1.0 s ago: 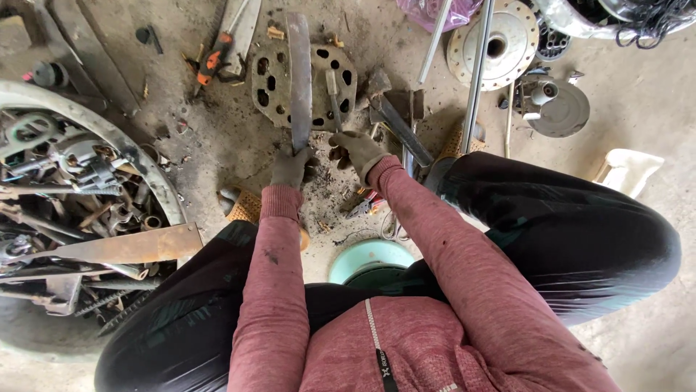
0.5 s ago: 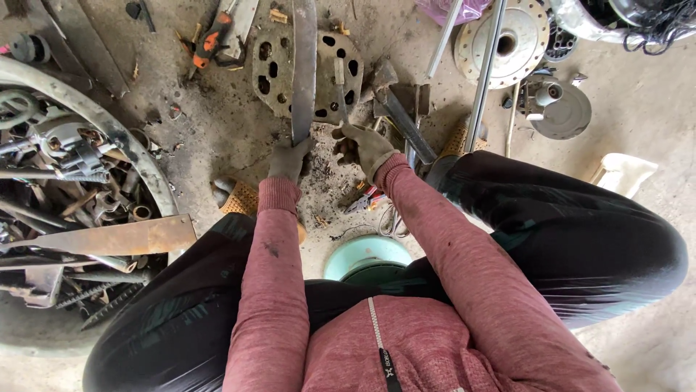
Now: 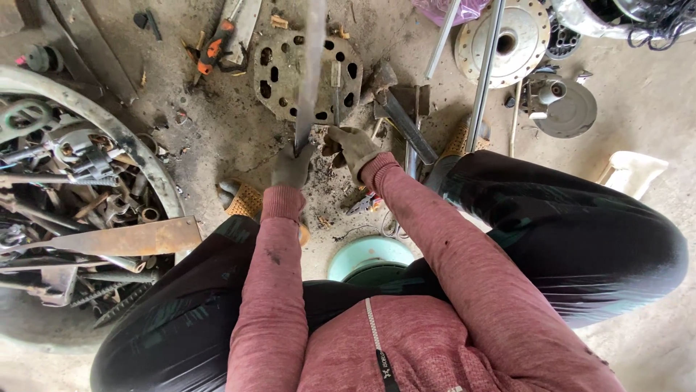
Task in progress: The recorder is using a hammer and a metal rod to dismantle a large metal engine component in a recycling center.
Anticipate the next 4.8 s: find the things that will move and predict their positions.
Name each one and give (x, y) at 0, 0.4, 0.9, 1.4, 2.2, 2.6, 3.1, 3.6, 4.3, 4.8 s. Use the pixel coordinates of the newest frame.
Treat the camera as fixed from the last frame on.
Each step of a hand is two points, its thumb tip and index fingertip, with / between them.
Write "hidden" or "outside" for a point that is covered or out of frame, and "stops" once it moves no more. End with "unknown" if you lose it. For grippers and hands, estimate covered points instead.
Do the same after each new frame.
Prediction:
long flat steel blade: (311, 68) (318, 72) (320, 75) (321, 79) stops

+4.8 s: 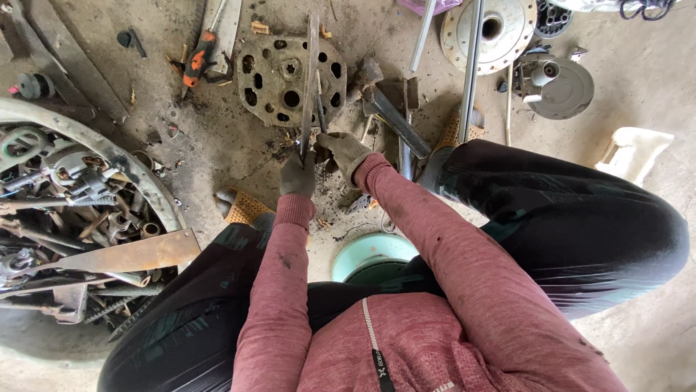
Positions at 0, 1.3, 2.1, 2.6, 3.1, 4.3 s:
long flat steel blade: (311, 85) (317, 84) (324, 85) (327, 79) (329, 73) (316, 88)
hammer with dark handle: (390, 112) (383, 108) (394, 93) (358, 102) (364, 85) (348, 88)
left hand: (311, 151)/(307, 163) (314, 150)/(310, 159) (317, 148)/(318, 157) (333, 156)/(328, 141) (340, 156)/(330, 151) (316, 136)/(316, 132)
right hand: (319, 135)/(314, 148) (367, 126)/(385, 105) (381, 142)/(392, 137) (355, 141)/(357, 120) (362, 126)/(367, 114) (346, 124)/(352, 113)

